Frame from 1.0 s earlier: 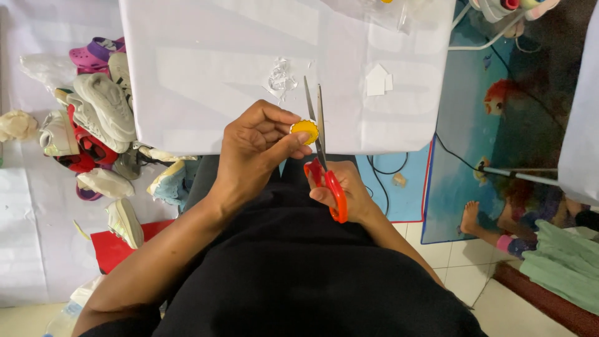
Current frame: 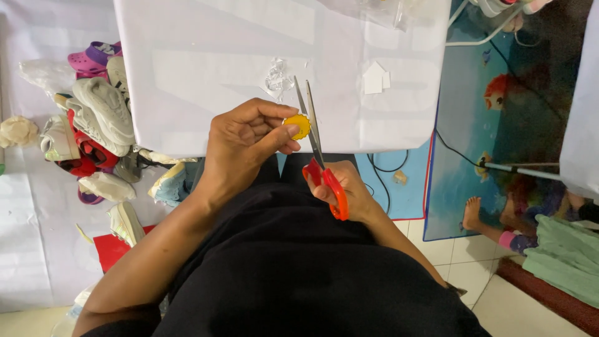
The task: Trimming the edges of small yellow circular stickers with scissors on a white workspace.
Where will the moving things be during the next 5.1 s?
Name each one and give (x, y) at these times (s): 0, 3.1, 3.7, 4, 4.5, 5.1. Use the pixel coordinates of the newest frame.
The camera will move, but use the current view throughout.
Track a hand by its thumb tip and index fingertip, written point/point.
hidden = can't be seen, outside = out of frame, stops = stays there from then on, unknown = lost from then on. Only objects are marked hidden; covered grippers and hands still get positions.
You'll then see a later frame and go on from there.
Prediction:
red-handled scissors: (318, 157) (296, 167) (328, 161) stops
yellow circular sticker: (297, 126) hidden (313, 136) (313, 136) (309, 140) (310, 141)
left hand: (298, 130)/(297, 111) (283, 115)/(279, 105) (313, 139)/(308, 124) (312, 141)/(309, 126) stops
right hand: (308, 189)/(321, 198) (298, 180)/(301, 184) (343, 203)/(307, 200) (325, 204)/(307, 195) (317, 208)/(315, 195) (311, 195)/(317, 202)

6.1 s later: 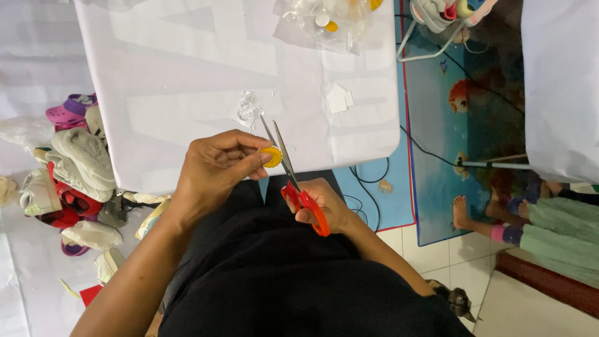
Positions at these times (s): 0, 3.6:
red-handled scissors: (291, 177) (269, 183)
yellow circular sticker: (270, 156) (223, 137)
left hand: (268, 158)/(269, 145) (201, 181)/(212, 153)
right hand: (292, 216)/(292, 212) (269, 203)/(258, 197)

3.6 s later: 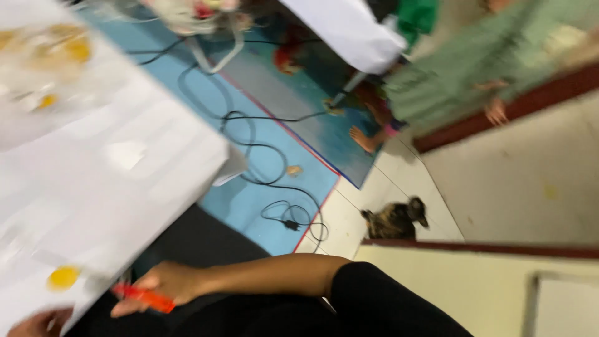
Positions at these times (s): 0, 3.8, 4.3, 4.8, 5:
red-handled scissors: (117, 287) hidden hidden (122, 264) (103, 272)
right hand: (129, 307)/(121, 309) (125, 281)/(118, 279) (124, 284)/(111, 275) (126, 280)/(123, 262) (125, 291)/(117, 269)

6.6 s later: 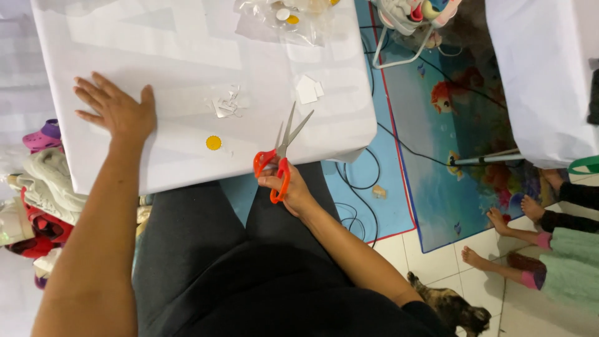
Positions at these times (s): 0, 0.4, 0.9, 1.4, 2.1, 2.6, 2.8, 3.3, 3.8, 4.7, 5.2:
red-handled scissors: (282, 152) (297, 149) (347, 156) (344, 152) (340, 150) (338, 151) (337, 153) (300, 151) (300, 155) (260, 205) (265, 195)
yellow circular sticker: (213, 142) (213, 142) (213, 142) (213, 142) (213, 142) (213, 142) (213, 142) (200, 133) (188, 124) (199, 144) (231, 168)
left hand: (151, 82)/(94, 72) (266, 105)/(242, 76) (312, 137)/(321, 119) (285, 162)/(283, 131) (281, 174)/(279, 142) (252, 140)/(253, 126) (252, 144)/(247, 141) (198, 134)/(198, 122) (190, 129)/(182, 120) (209, 145)/(199, 129) (239, 169)/(233, 150)
right hand: (259, 179)/(259, 162) (272, 168)/(274, 154) (316, 154)/(323, 145) (312, 153)/(322, 143) (311, 151)/(317, 144) (307, 152)/(312, 147) (305, 154)/(312, 148) (278, 170)/(293, 149) (277, 176)/(293, 148) (252, 258)/(247, 216) (256, 251)/(247, 201)

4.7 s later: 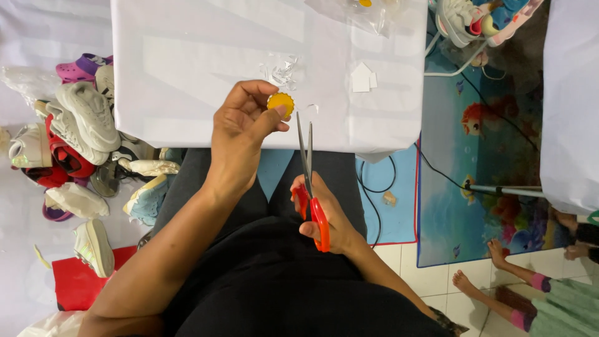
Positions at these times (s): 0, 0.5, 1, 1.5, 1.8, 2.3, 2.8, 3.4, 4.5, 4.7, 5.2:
red-handled scissors: (309, 183) (323, 173) (327, 174) (326, 173) (328, 173) (330, 175) (332, 177) (329, 175) (326, 164) stops
yellow circular sticker: (280, 105) (309, 137) (315, 141) (313, 143) (317, 146) (321, 150) (325, 155) (322, 153) (310, 136) stops
left hand: (283, 110)/(276, 90) (311, 140)/(309, 119) (317, 149)/(320, 127) (317, 148)/(317, 126) (320, 153)/(317, 131) (325, 158)/(321, 136) (329, 165)/(322, 142) (326, 163)/(319, 141) (314, 140)/(313, 120) (313, 140)/(313, 120) (311, 145)/(313, 124)
right hand: (296, 232)/(289, 191) (310, 225)/(298, 175) (312, 226)/(299, 176) (312, 214)/(301, 179) (311, 212)/(302, 178) (319, 219)/(300, 180) (324, 223)/(300, 190) (317, 215)/(300, 195) (319, 207)/(303, 176) (321, 213)/(302, 177) (319, 215)/(298, 178)

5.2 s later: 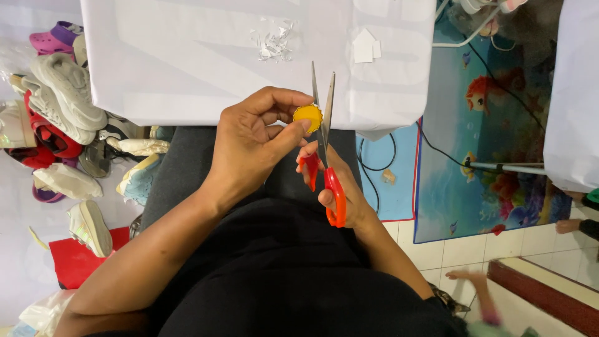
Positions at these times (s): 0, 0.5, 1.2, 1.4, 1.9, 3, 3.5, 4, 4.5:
red-handled scissors: (323, 149) (322, 150) (321, 148) (322, 148) (325, 151) (310, 112) (311, 113) (312, 118) (313, 119)
yellow circular sticker: (307, 118) (308, 119) (308, 119) (308, 120) (316, 126) (294, 80) (293, 80) (294, 85) (296, 87)
left hand: (309, 123)/(310, 99) (309, 125)/(310, 100) (310, 124)/(311, 100) (310, 126)/(311, 101) (316, 131)/(312, 108) (295, 84)/(293, 65) (293, 84)/(295, 61) (294, 88)/(296, 66) (293, 92)/(296, 69)
right hand: (318, 201)/(295, 159) (314, 200)/(294, 159) (307, 201)/(295, 162) (307, 197)/(295, 161) (309, 194)/(296, 156) (301, 152)/(286, 136) (305, 153)/(287, 136) (303, 161)/(285, 138) (304, 165)/(288, 140)

